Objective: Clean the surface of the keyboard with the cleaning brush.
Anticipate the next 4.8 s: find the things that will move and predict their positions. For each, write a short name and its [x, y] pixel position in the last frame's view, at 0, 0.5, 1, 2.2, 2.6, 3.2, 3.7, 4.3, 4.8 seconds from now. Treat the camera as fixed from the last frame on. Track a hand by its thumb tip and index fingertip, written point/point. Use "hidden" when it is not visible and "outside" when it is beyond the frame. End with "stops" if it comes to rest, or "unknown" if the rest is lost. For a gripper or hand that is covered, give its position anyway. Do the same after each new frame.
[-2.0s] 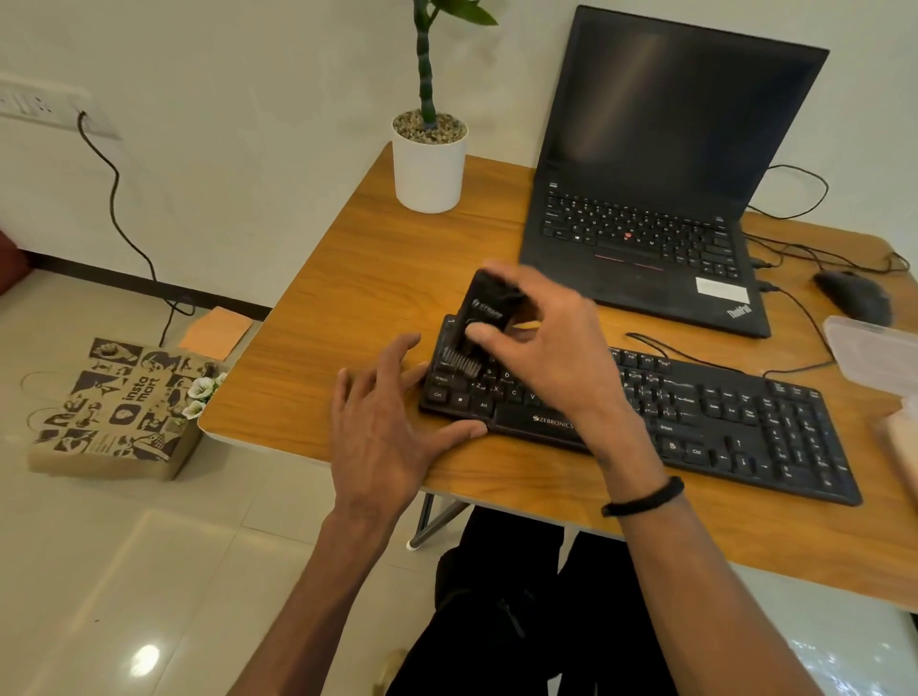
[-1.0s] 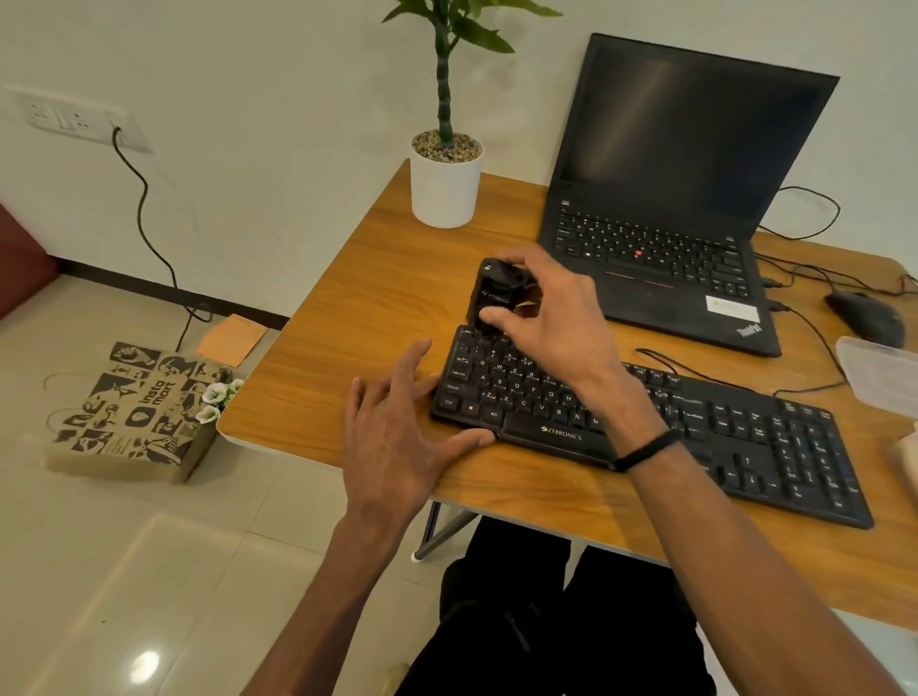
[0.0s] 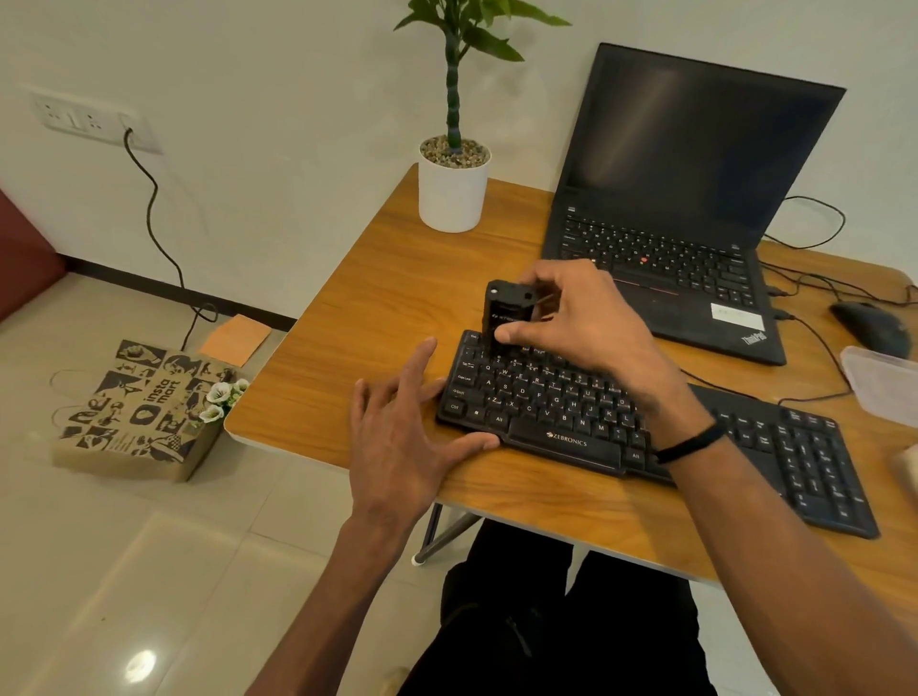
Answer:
black cleaning brush: [505, 316] [518, 378] [548, 306] [564, 409] [604, 321] [587, 364] [606, 400] [635, 343] [658, 405]
right hand: [499, 335]/[510, 302] [514, 401]/[518, 362] [538, 329]/[551, 289] [572, 421]/[566, 387] [600, 339]/[611, 299] [593, 358]/[599, 334] [618, 410]/[613, 377] [634, 365]/[636, 320] [672, 413]/[662, 377]

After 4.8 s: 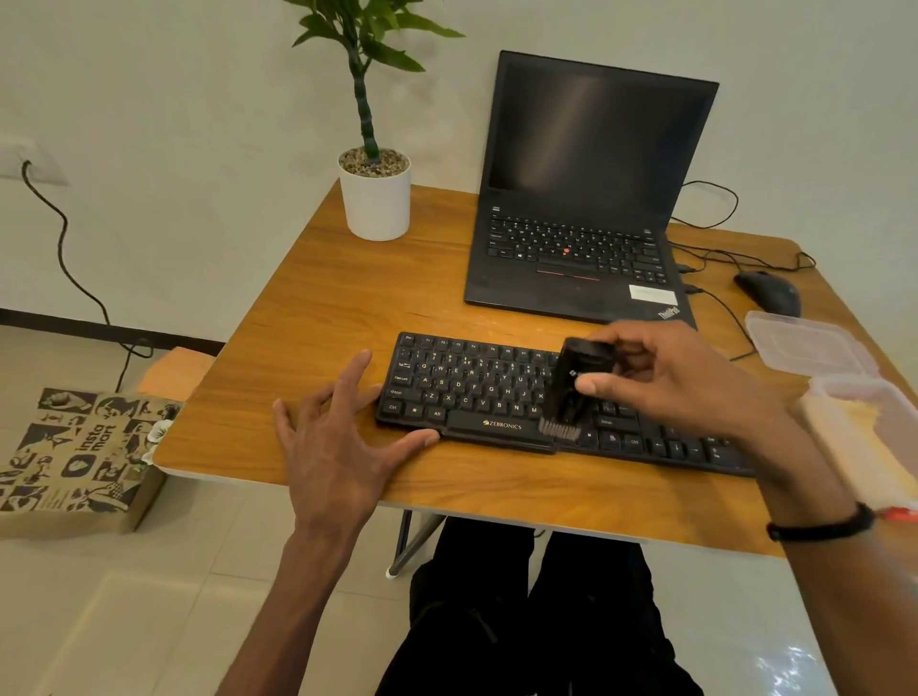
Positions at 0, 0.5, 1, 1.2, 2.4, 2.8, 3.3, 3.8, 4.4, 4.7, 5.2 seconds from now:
black cleaning brush: [575, 383] [583, 379] [600, 331] [598, 329] [646, 377] [655, 367] [720, 352] [617, 345] [445, 320] [387, 299] [512, 310]
left hand: [439, 436]/[363, 351] [439, 434]/[364, 352] [440, 435]/[364, 350] [440, 436]/[364, 350] [575, 455]/[562, 330] [578, 457]/[554, 342] [553, 451]/[504, 314] [478, 442]/[377, 329] [478, 443]/[365, 322] [477, 439]/[350, 319] [480, 443]/[353, 319]
right hand: [586, 389]/[578, 357] [580, 403]/[575, 362] [604, 332]/[611, 298] [598, 345]/[601, 303] [649, 395]/[643, 358] [662, 368]/[659, 337] [725, 366]/[714, 317] [619, 352]/[609, 310] [444, 321]/[440, 290] [387, 302]/[392, 277] [514, 310]/[513, 273]

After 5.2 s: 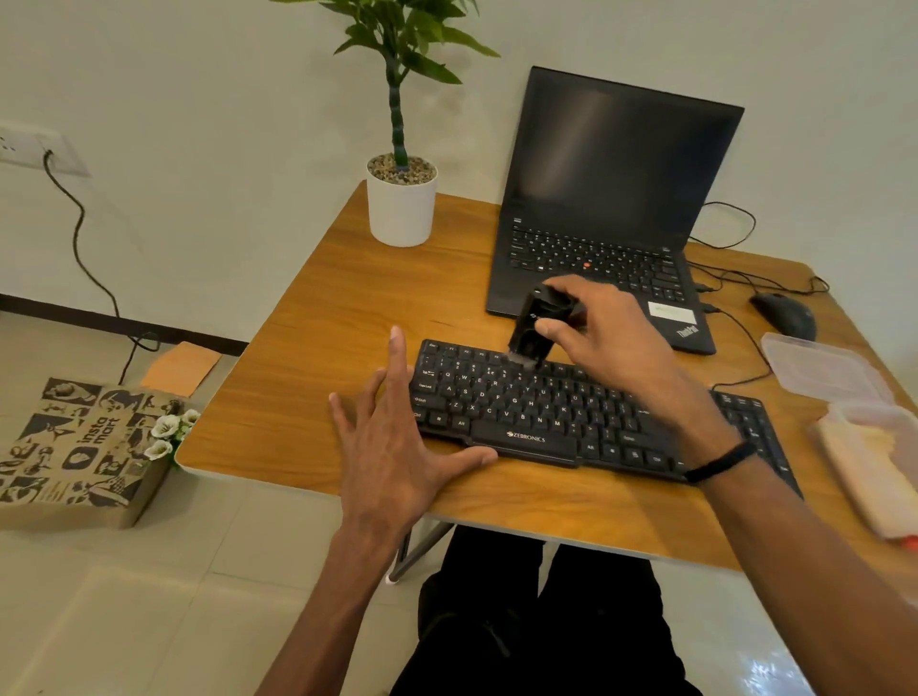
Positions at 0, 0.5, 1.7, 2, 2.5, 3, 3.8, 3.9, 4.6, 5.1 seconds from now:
black cleaning brush: [538, 323] [649, 328] [636, 375] [492, 335] [590, 380] [520, 361] [473, 345] [448, 359] [650, 401] [465, 377]
right hand: [541, 323]/[540, 286] [651, 333]/[643, 292] [636, 371]/[618, 330] [493, 343]/[487, 294] [590, 383]/[570, 342] [517, 367]/[501, 322] [475, 355]/[473, 302] [445, 363]/[443, 319] [643, 396]/[615, 352] [468, 382]/[470, 328]

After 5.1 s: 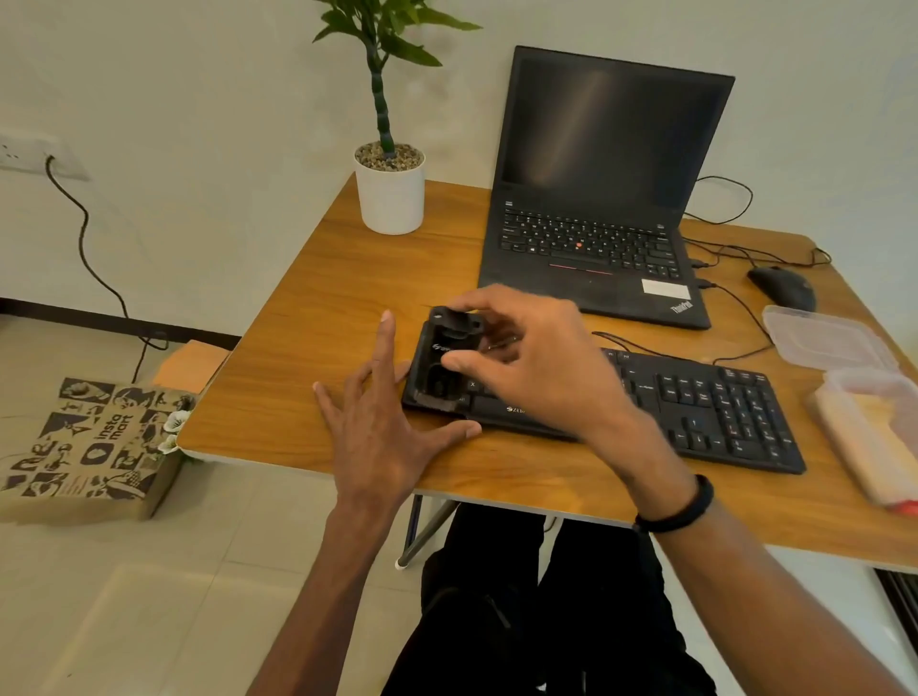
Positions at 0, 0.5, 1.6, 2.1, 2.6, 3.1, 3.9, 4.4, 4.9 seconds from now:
black cleaning brush: [449, 353] [627, 400] [742, 364] [755, 409] [710, 415] [720, 342] [775, 336] [688, 345] [504, 311]
left hand: [485, 423]/[376, 312] [486, 426]/[379, 310] [658, 481]/[654, 446] [658, 479]/[655, 447] [656, 472]/[640, 413] [674, 459]/[644, 400] [672, 459]/[644, 400] [652, 462]/[634, 412] [650, 456]/[633, 413]
right hand: [451, 357]/[452, 305] [625, 417]/[623, 353] [745, 366]/[753, 314] [743, 386]/[755, 345] [704, 396]/[715, 354] [723, 323]/[746, 295] [784, 340]/[804, 301] [695, 353]/[678, 306] [499, 305]/[492, 272]

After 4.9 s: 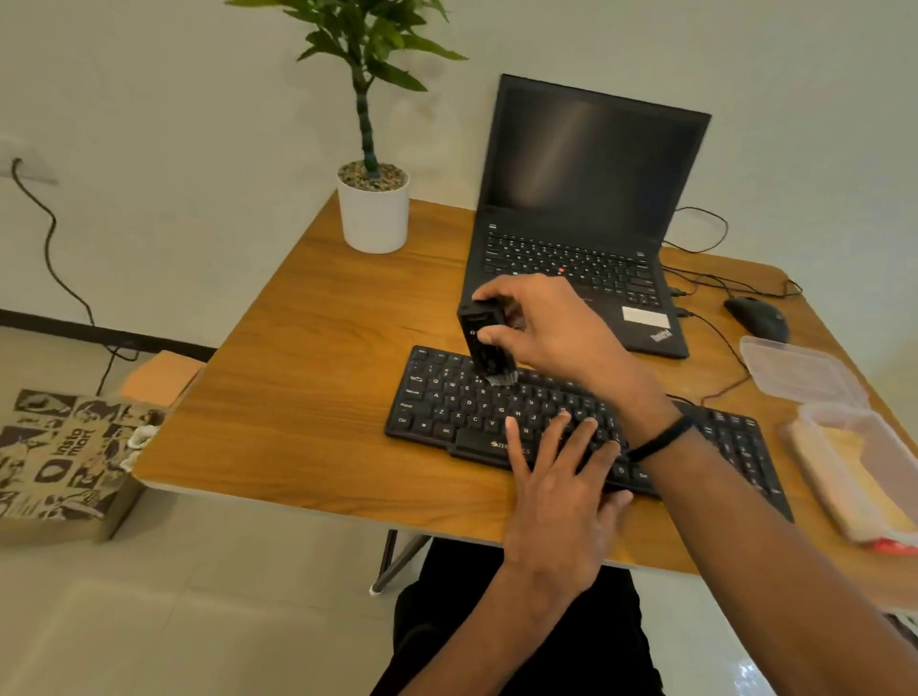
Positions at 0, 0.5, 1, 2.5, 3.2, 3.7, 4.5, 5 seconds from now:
black cleaning brush: [486, 339] [425, 290] [416, 319] [539, 367] [628, 431] [583, 423] [361, 376] [331, 372]
left hand: [631, 491]/[614, 445] [626, 497]/[614, 443] [630, 506]/[608, 434] [517, 367]/[512, 344] [622, 430]/[624, 388] [581, 407]/[567, 375] [324, 378]/[324, 355] [303, 356]/[321, 343]
right hand: [482, 332]/[476, 298] [426, 291]/[438, 264] [417, 320]/[419, 289] [561, 392]/[568, 372] [645, 421]/[619, 410] [590, 429]/[576, 409] [315, 427]/[384, 350] [307, 385]/[341, 362]

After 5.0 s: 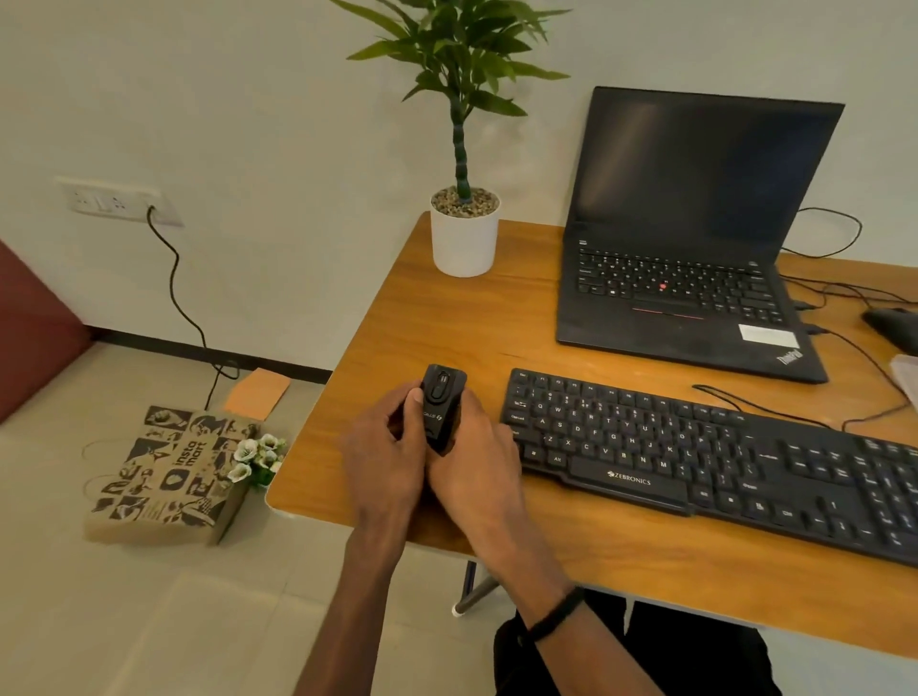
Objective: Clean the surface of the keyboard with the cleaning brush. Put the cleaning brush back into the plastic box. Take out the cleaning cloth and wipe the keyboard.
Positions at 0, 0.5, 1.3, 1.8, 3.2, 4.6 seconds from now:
yellow cleaning cloth: outside outside outside outside [826, 549] [780, 538]
left hand: [413, 390]/[429, 376] [441, 398]/[436, 390] [734, 495]/[683, 429] outside [842, 518]/[834, 498] [778, 494]/[805, 513]
right hand: [418, 420]/[447, 394] [445, 457]/[465, 396] [860, 501]/[887, 474] outside outside [840, 562]/[881, 525]

